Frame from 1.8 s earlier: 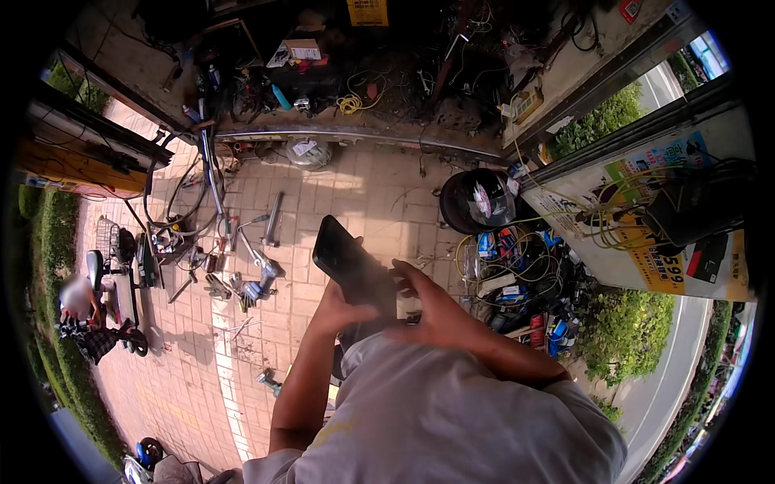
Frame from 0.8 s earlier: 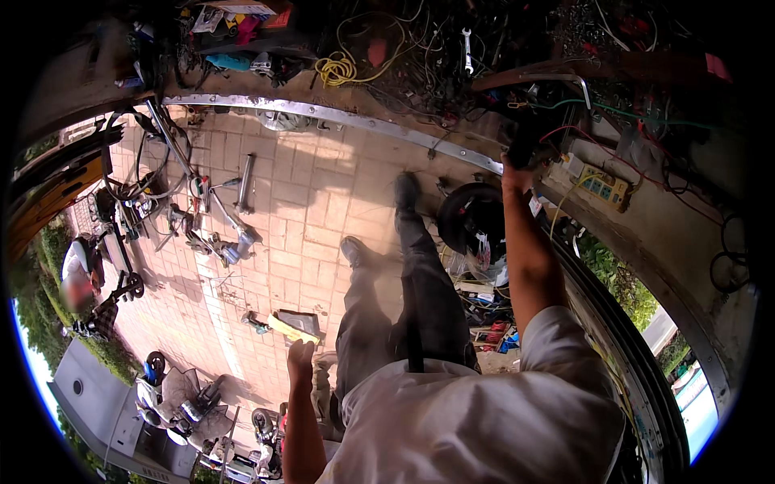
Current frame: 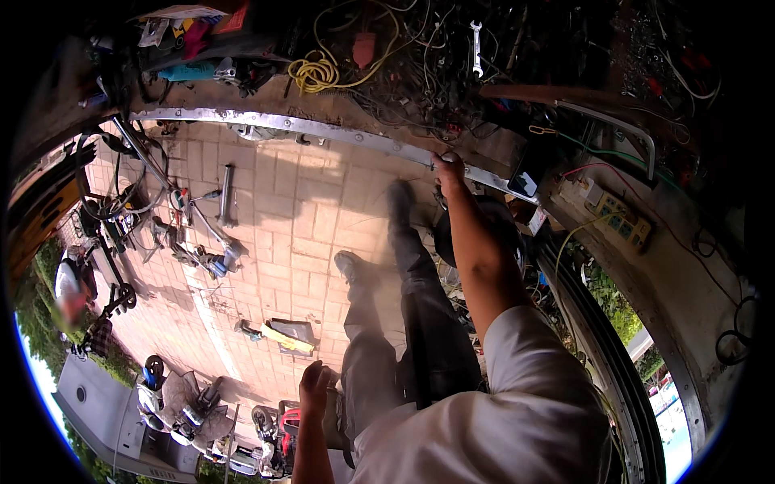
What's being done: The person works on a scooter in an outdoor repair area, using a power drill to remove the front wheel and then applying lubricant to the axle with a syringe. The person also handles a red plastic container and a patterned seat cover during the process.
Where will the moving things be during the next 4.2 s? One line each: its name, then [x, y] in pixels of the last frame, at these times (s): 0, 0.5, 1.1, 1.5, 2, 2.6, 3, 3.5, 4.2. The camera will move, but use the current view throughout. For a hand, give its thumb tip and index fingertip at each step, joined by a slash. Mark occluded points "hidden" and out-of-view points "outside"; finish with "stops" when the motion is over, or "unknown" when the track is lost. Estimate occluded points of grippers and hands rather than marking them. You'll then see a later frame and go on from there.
left hand: [327, 369]/[321, 362] [330, 356]/[323, 347] [333, 358]/[324, 349] [321, 387]/[319, 375] [288, 387]/[289, 378] [344, 401]/[349, 393] [354, 422]/[357, 415] [334, 422]/[338, 415] [367, 424]/[371, 417]
right hand: [433, 152]/[438, 160] [574, 133]/[572, 125] [617, 136]/[610, 129] [533, 162]/[520, 159] [234, 414]/[244, 413] [281, 260]/[281, 249] [199, 363]/[203, 354] [213, 360]/[215, 352] [252, 395]/[253, 386]

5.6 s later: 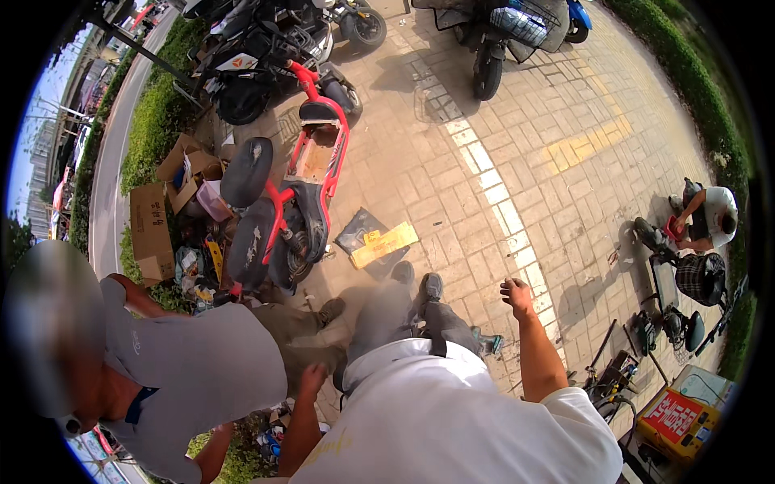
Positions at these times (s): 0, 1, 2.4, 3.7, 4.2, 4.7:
electric scooter with wire basket and patterned quilted cover: [509, 18] [509, 18] [509, 18] outside outside outside
left hand: [322, 365]/[325, 368] [487, 145]/[482, 147] outside outside outside outside
right hand: [507, 279]/[504, 281] [575, 210]/[567, 215] [595, 126]/[591, 135] [534, 112]/[525, 116] [508, 99]/[500, 101] [505, 41]/[500, 47]

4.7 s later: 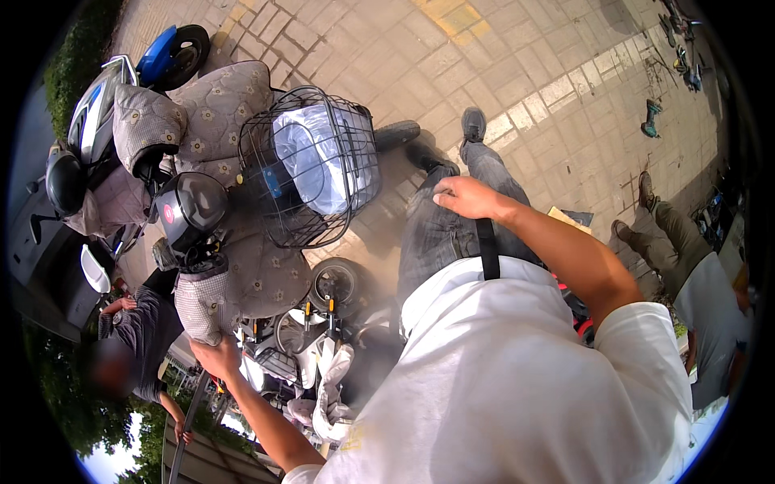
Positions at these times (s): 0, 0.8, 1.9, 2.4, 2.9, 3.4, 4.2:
electric scooter with wire basket and patterned quilted cover: [230, 200] [226, 183] [260, 180] [298, 228] [337, 239] [344, 227] [366, 235]
left hand: [218, 333]/[191, 334] [203, 328]/[199, 310] [244, 327]/[245, 314] [289, 372]/[292, 364] [183, 252]/[171, 248] [182, 229]/[170, 222] [196, 237]/[186, 230]
right hand: [436, 198]/[439, 195] [227, 324]/[232, 308] [272, 349]/[286, 326] [293, 356]/[324, 366] [319, 360]/[351, 371] [321, 356]/[360, 365] [336, 362]/[371, 371]

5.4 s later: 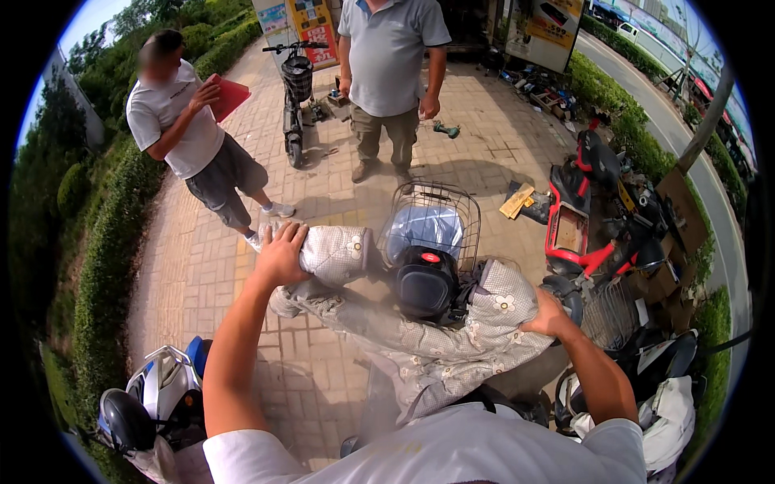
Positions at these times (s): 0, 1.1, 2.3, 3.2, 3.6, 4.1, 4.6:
electric scooter with wire basket and patterned quilted cover: [424, 281] [420, 267] [383, 277] [412, 236] [411, 221] [417, 202] [409, 212]
left hand: [308, 275]/[304, 226] [308, 257]/[306, 208] [282, 262]/[270, 234] [463, 275]/[428, 259] [477, 300]/[439, 301] [492, 326]/[447, 327] [525, 362]/[505, 405]
right hand: [523, 326]/[533, 289] [520, 306]/[530, 270] [490, 320]/[498, 288] [457, 211]/[456, 216] [413, 197]/[408, 191] [433, 195]/[430, 190] [431, 204]/[427, 196]

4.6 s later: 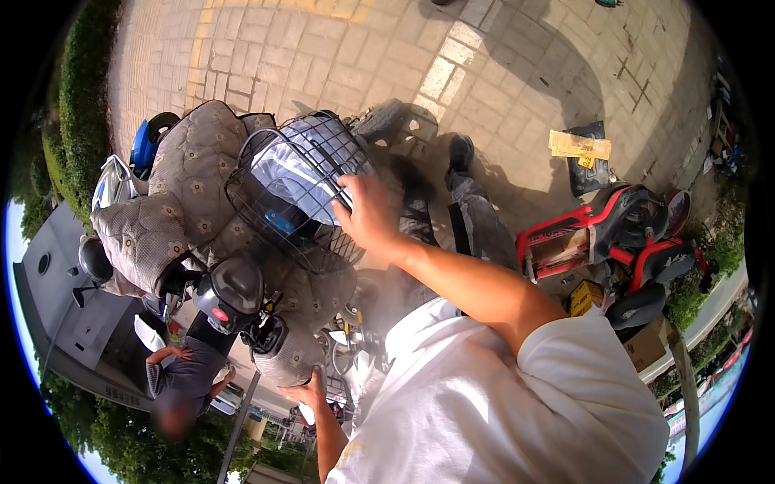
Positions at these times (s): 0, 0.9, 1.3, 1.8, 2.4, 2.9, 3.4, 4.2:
electric scooter with wire basket and patterned quilted cover: [252, 260] [250, 252] [230, 241] [229, 225] [237, 204] [222, 200] [214, 204] [214, 204]
left hand: [316, 368]/[275, 386] [273, 350]/[242, 347] [239, 331]/[210, 327] [216, 313]/[194, 311] [225, 311]/[200, 308] [243, 290]/[224, 306] [332, 259]/[323, 252] [414, 181]/[400, 169]
right hand: [337, 202]/[343, 181] [323, 193]/[329, 171] [290, 165]/[296, 142] [274, 132]/[287, 99] [440, 184]/[455, 171] [515, 255]/[514, 255] [537, 226]/[535, 225] [594, 209]/[590, 208]

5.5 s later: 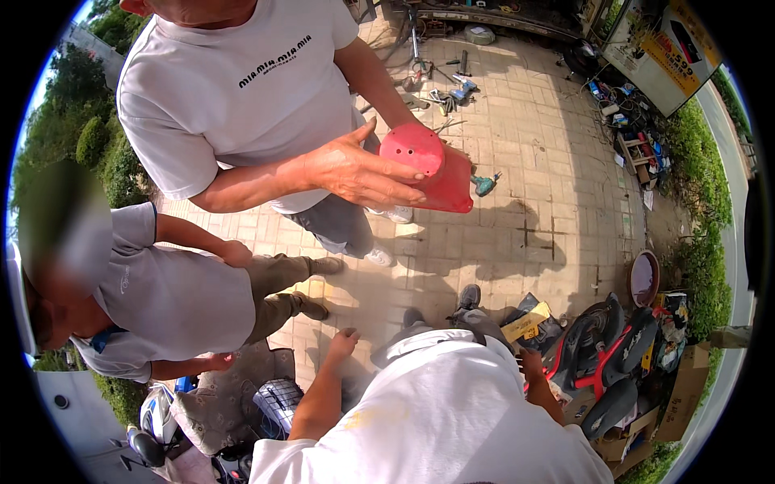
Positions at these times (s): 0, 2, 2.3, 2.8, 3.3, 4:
left hand: [357, 334]/[354, 331] [354, 333]/[355, 331] [352, 346]/[352, 347] [386, 352]/[383, 353] [417, 376]/[415, 377] [396, 368]/[393, 367]
right hand: [521, 348]/[517, 350] [522, 339]/[519, 341] [517, 335]/[514, 339] [531, 266]/[530, 271] [515, 245]/[517, 248] [506, 239]/[508, 243]

